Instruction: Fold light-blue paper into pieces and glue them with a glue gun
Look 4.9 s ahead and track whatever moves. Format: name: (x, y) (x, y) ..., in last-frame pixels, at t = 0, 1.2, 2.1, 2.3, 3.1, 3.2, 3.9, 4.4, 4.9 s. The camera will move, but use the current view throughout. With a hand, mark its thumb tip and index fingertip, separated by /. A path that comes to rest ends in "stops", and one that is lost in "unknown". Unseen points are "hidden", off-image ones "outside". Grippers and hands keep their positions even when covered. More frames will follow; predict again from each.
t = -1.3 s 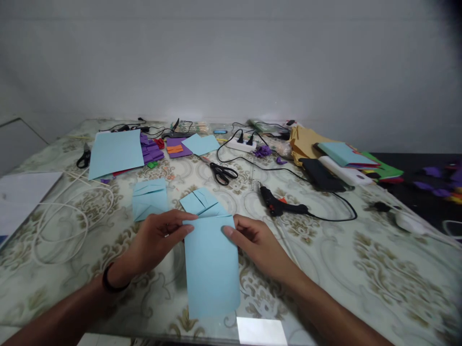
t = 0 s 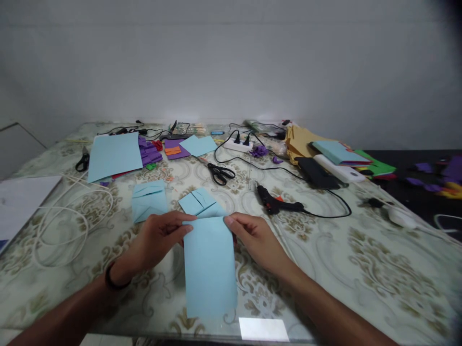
light-blue paper sheet: (210, 266) (209, 240) (208, 234) (210, 227) (207, 221) (207, 221) (209, 218) (213, 212) (213, 212)
left hand: (191, 227)/(196, 220) (195, 230)/(184, 243) (194, 225)/(186, 240) (198, 234)/(189, 247) (196, 231)/(187, 244) (195, 231)/(186, 243) (197, 232)/(186, 244) (200, 234)/(192, 249) (199, 232)/(192, 249)

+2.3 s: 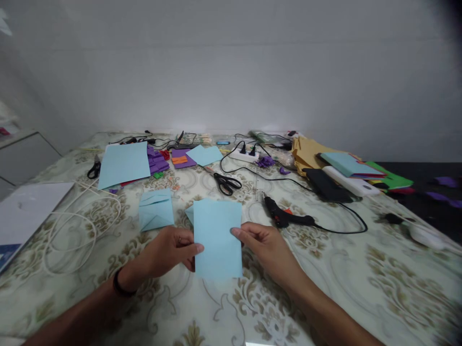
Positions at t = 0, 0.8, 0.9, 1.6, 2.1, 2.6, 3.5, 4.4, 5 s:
light-blue paper sheet: (218, 239) (214, 232) (215, 232) (217, 229) (220, 224) (221, 224) (215, 223) (212, 225) (211, 234)
left hand: (205, 246)/(196, 259) (203, 242)/(194, 256) (203, 242)/(192, 255) (204, 244)/(193, 256) (207, 246)/(199, 261) (207, 244)/(198, 262) (205, 241)/(198, 254) (200, 236)/(194, 251) (199, 233)/(193, 247)
right hand: (231, 228)/(240, 245) (227, 233)/(248, 250) (227, 232)/(248, 249) (230, 229)/(241, 246) (233, 226)/(248, 243) (229, 231)/(239, 247) (221, 244)/(223, 251) (222, 240)/(225, 252) (224, 239)/(241, 258)

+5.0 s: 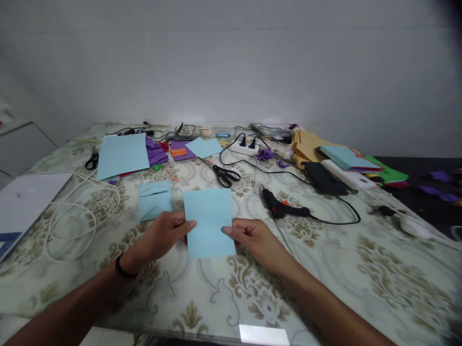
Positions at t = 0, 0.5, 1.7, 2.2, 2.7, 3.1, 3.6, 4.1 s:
light-blue paper sheet: (209, 223) (209, 232) (213, 256) (212, 258) (214, 264) (214, 258) (208, 297) (186, 243)
left hand: (198, 221)/(191, 236) (195, 217)/(192, 224) (192, 222)/(196, 212) (195, 224)/(196, 216) (196, 227)/(198, 219) (195, 225)/(195, 217) (207, 251)/(197, 263) (176, 204)/(173, 214)
right hand: (222, 227)/(238, 245) (221, 228)/(237, 244) (225, 224)/(242, 239) (228, 219)/(243, 237) (233, 216)/(243, 238) (225, 224)/(235, 241) (206, 253)/(216, 266) (223, 242)/(232, 257)

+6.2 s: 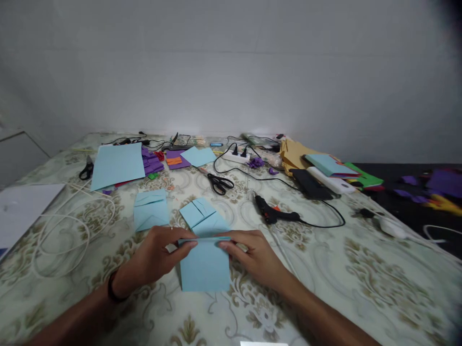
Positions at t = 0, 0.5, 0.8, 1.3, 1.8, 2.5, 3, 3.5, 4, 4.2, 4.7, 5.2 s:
light-blue paper sheet: (205, 264) (208, 275) (212, 285) (213, 298) (213, 295) (194, 246) (203, 273) (199, 273) (197, 265) (194, 260) (208, 271) (213, 273)
left hand: (194, 241)/(198, 242) (195, 246)/(196, 251) (199, 253)/(193, 264) (200, 253)/(190, 267) (202, 254)/(202, 266) (179, 218)/(180, 226) (197, 245)/(199, 247) (193, 245)/(194, 253) (185, 237)/(181, 245) (182, 233)/(178, 241) (193, 250)/(192, 257) (191, 252)/(193, 258)
right hand: (219, 240)/(214, 247) (220, 242)/(239, 261) (215, 244)/(232, 263) (208, 251)/(210, 258) (218, 267)/(215, 267) (228, 231)/(225, 227) (217, 254)/(214, 255) (224, 257)/(221, 257) (233, 248)/(228, 247) (239, 242)/(234, 242) (217, 250)/(216, 254) (222, 254)/(220, 256)

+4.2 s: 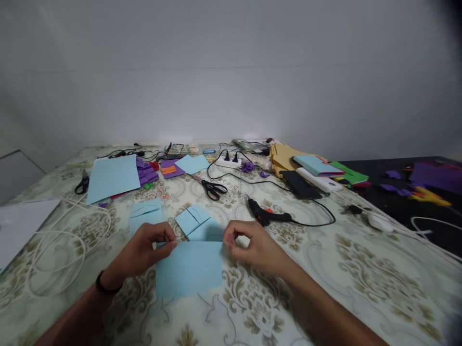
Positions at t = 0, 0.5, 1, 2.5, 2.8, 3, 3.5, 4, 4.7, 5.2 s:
light-blue paper sheet: (189, 268) (203, 279) (209, 279) (197, 262) (196, 260) (206, 243) (205, 266) (199, 235) (194, 233) (194, 238)
left hand: (177, 242)/(173, 249) (188, 258)/(188, 265) (186, 261)/(188, 266) (173, 230)/(168, 251) (179, 228)/(179, 216) (186, 239)/(185, 237) (204, 318)/(217, 256) (176, 232)/(179, 233) (171, 231)/(176, 217) (171, 241)/(180, 220)
right hand: (232, 247)/(228, 247) (211, 256)/(211, 260) (217, 260)/(214, 262) (210, 247)/(219, 256) (211, 250)/(221, 257) (217, 240)/(232, 244) (207, 291)/(220, 278) (227, 222)/(237, 229) (233, 219)/(229, 214) (224, 258)/(218, 245)

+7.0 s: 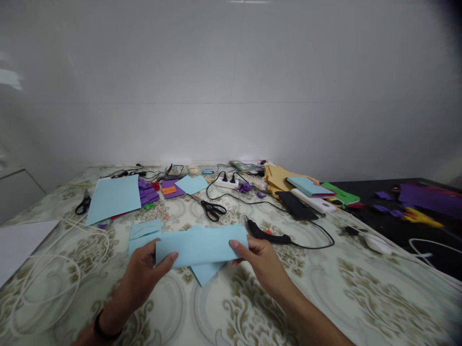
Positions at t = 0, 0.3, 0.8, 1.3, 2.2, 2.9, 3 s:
light-blue paper sheet: (202, 246) (205, 253) (200, 304) (212, 314) (225, 320) (227, 329) (227, 329)
left hand: (175, 252)/(166, 258) (182, 263)/(182, 242) (199, 298)/(184, 305) (204, 292)/(199, 300) (196, 276)/(199, 260) stops
right hand: (229, 240)/(234, 260) (228, 242)/(231, 251) (213, 270)/(211, 248) (212, 270)/(216, 282) (209, 277)/(228, 283) (210, 270)/(226, 281) (210, 270)/(226, 281)

